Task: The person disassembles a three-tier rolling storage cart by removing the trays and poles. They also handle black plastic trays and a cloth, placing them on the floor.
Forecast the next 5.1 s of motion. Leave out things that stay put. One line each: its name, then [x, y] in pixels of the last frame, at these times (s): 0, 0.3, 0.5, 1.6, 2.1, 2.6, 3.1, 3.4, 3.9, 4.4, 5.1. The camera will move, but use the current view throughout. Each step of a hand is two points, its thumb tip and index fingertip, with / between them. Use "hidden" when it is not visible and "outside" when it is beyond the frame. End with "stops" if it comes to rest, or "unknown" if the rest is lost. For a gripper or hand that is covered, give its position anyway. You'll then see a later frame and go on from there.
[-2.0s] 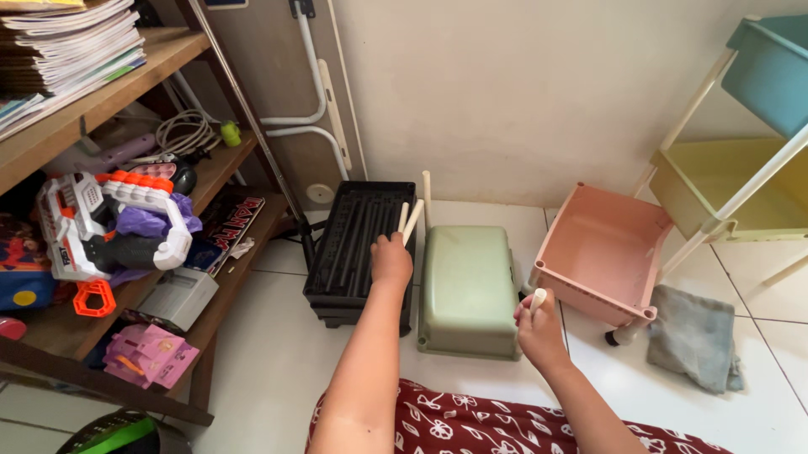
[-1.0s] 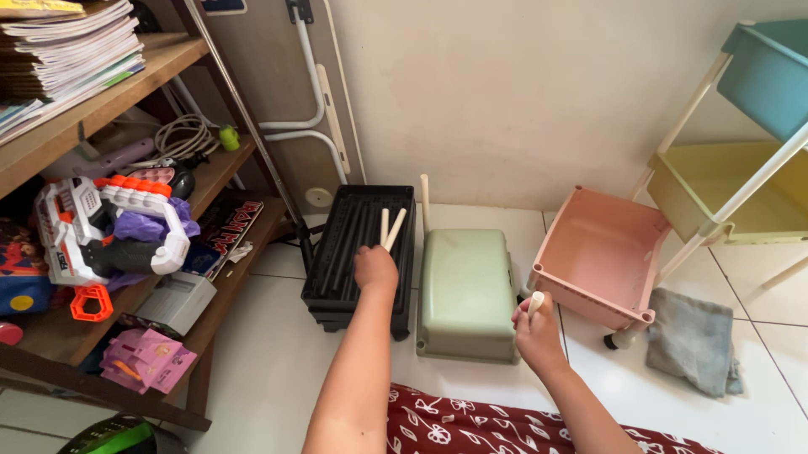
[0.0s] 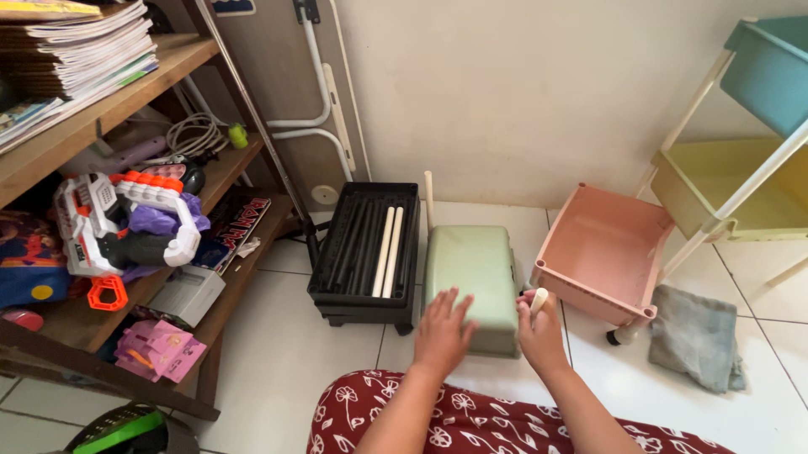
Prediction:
white pole: [533, 311] [529, 316] [526, 317] [526, 316] [525, 315] [527, 315] [526, 302] [516, 291] [378, 228] [389, 244] [389, 246]
left hand: [472, 320]/[469, 294] [469, 336]/[480, 314] [454, 331]/[477, 314] [454, 329]/[479, 311] [454, 329]/[478, 311] [453, 329]/[477, 311] [468, 331]/[478, 309] [483, 324]/[481, 304] [390, 284]/[381, 265] [394, 288]/[393, 270] [396, 289]/[393, 275]
right hand: [523, 306]/[528, 297] [522, 315]/[521, 298] [519, 318]/[516, 308] [513, 320]/[531, 315] [516, 323]/[522, 314] [515, 326]/[519, 311] [508, 305]/[524, 302] [491, 310]/[500, 293] [485, 354]/[494, 306] stops

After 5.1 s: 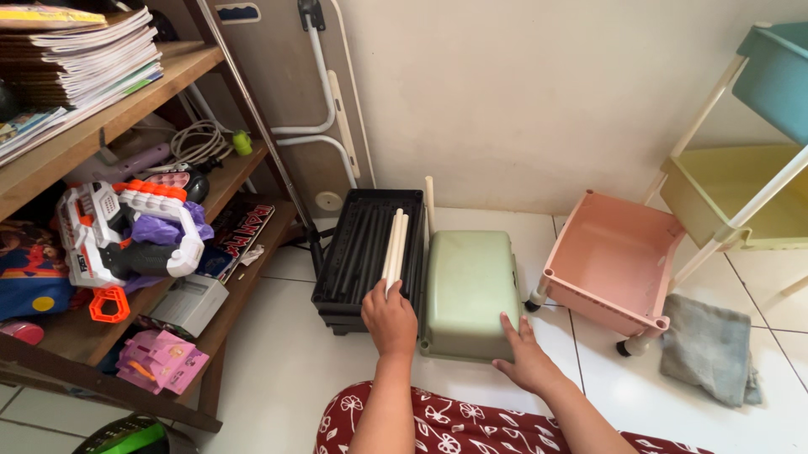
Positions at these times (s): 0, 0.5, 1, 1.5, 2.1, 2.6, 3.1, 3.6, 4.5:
white pole: [431, 204] [431, 204] [431, 204] [431, 204] [431, 204] [433, 231] [433, 231] [432, 229] [424, 201]
light green plastic tray: [471, 293] [471, 293] [471, 293] [476, 297] [480, 330] stops
left hand: [401, 297]/[398, 282] [400, 298]/[394, 282] [447, 311]/[453, 293] [471, 327]/[467, 306] [468, 318]/[466, 312] [448, 263]/[427, 242] [437, 242]/[435, 230] [441, 236]/[427, 232] [442, 191]/[425, 187]
right hand: [494, 364]/[503, 313] [512, 343]/[520, 344] [495, 338]/[499, 314] [489, 332]/[493, 328] [478, 352]/[497, 340] [466, 363]/[475, 316] stops

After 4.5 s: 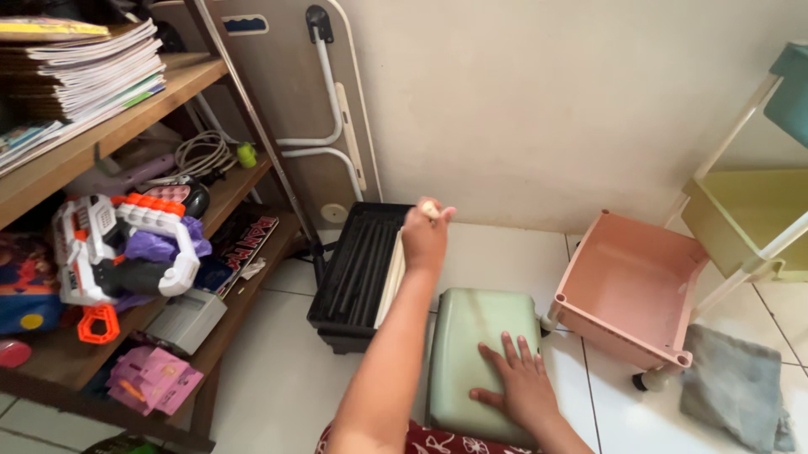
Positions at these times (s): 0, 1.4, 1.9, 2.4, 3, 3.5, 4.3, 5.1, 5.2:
white pole: [431, 224] [401, 282] stops
light green plastic tray: [485, 362] [489, 367] [495, 340] [501, 296] [501, 323] [494, 303] [499, 294] [521, 325] [536, 338]
left hand: [451, 211]/[434, 206] [465, 363]/[448, 341] [466, 358]/[437, 326] [462, 350]/[429, 308] [407, 330]/[428, 313] [407, 322]/[434, 309] [434, 338]/[434, 311] [448, 360]/[447, 312] [455, 366]/[457, 313]
right hand: [472, 396]/[484, 346] [500, 382]/[541, 366] [511, 359]/[550, 342] [542, 336]/[573, 302] [591, 325]/[557, 310] [567, 344]/[566, 300] [558, 350]/[569, 294] [531, 331]/[541, 279] [512, 310]/[526, 262]

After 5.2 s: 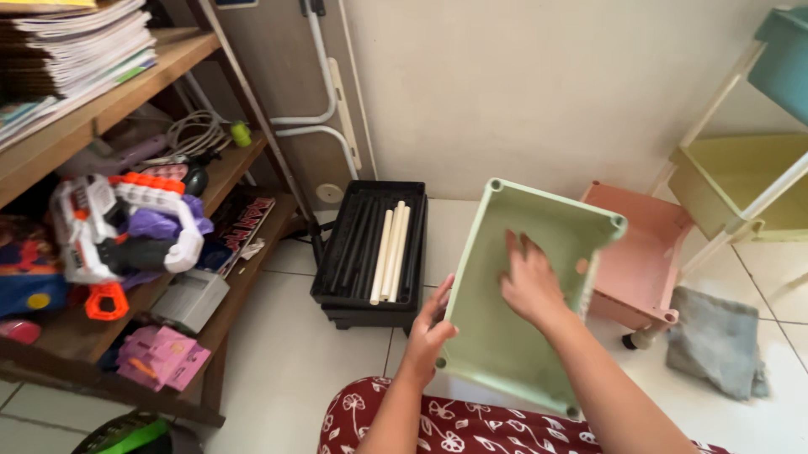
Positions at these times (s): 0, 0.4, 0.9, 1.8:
light green plastic tray: [528, 296] [531, 290] [522, 279] [513, 275]
right hand: [504, 274]/[515, 228] [481, 239]/[498, 206] [482, 241]/[485, 212] [506, 228]/[497, 220]

